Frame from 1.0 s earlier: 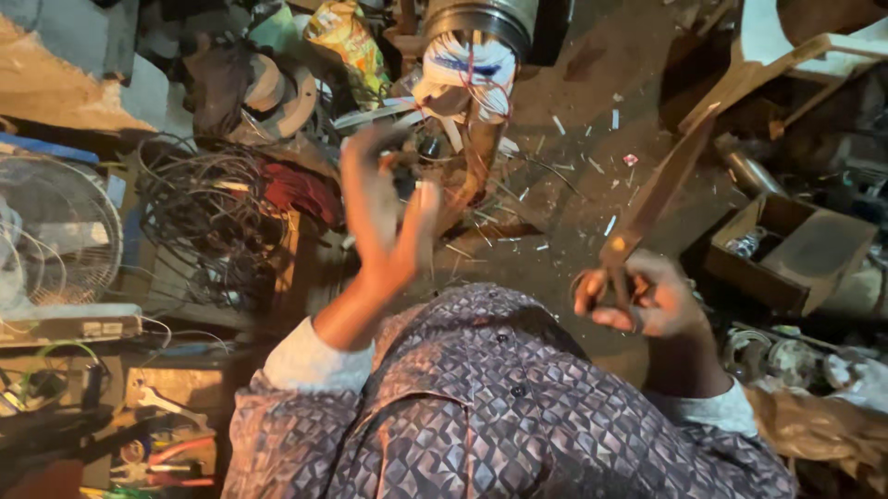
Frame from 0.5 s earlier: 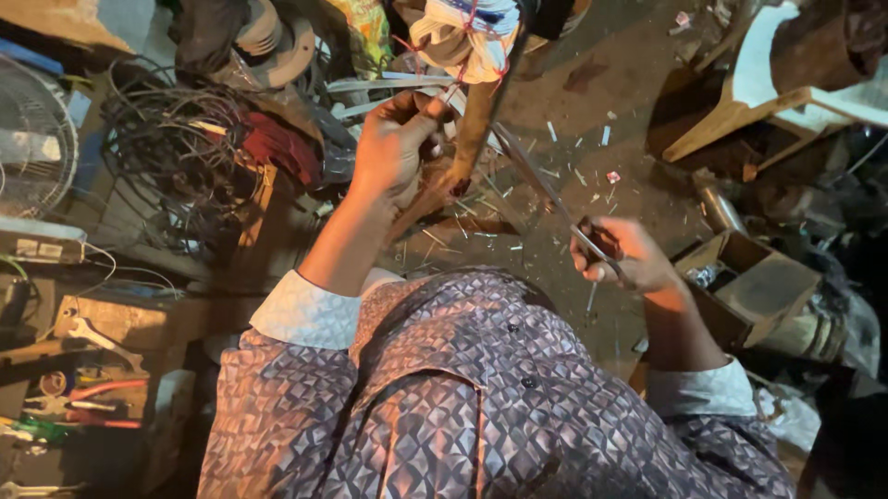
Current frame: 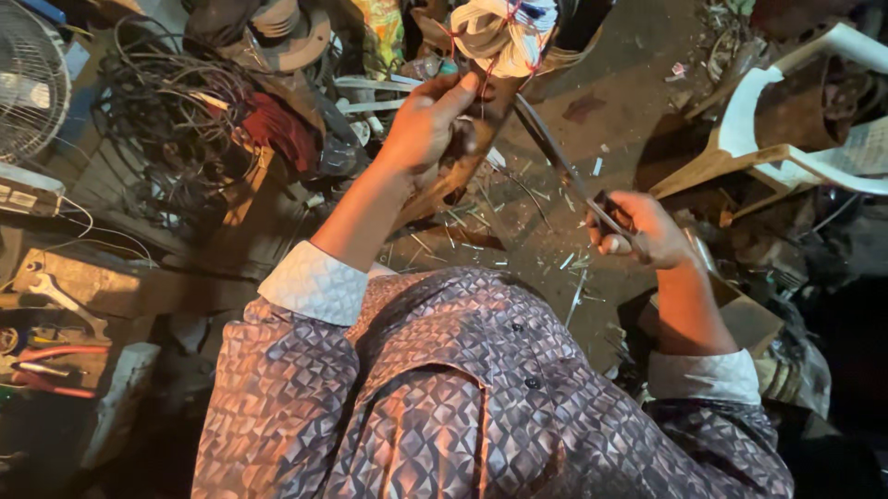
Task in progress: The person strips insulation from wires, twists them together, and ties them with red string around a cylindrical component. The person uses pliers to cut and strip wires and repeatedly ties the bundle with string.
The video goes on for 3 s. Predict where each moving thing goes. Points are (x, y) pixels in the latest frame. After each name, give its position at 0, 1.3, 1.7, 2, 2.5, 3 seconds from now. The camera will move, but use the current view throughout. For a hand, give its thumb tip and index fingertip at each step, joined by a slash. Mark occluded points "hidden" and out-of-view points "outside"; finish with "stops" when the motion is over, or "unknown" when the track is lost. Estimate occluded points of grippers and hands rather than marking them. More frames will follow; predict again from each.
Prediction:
large metal scissors: (573, 180) (582, 235) (519, 251) (414, 231) (273, 301) (46, 339)
right hand: (604, 250)/(592, 221) (594, 286)/(611, 263) (532, 298)/(544, 289) (451, 267)/(459, 250) (382, 192)/(375, 185) (395, 254)/(399, 249)

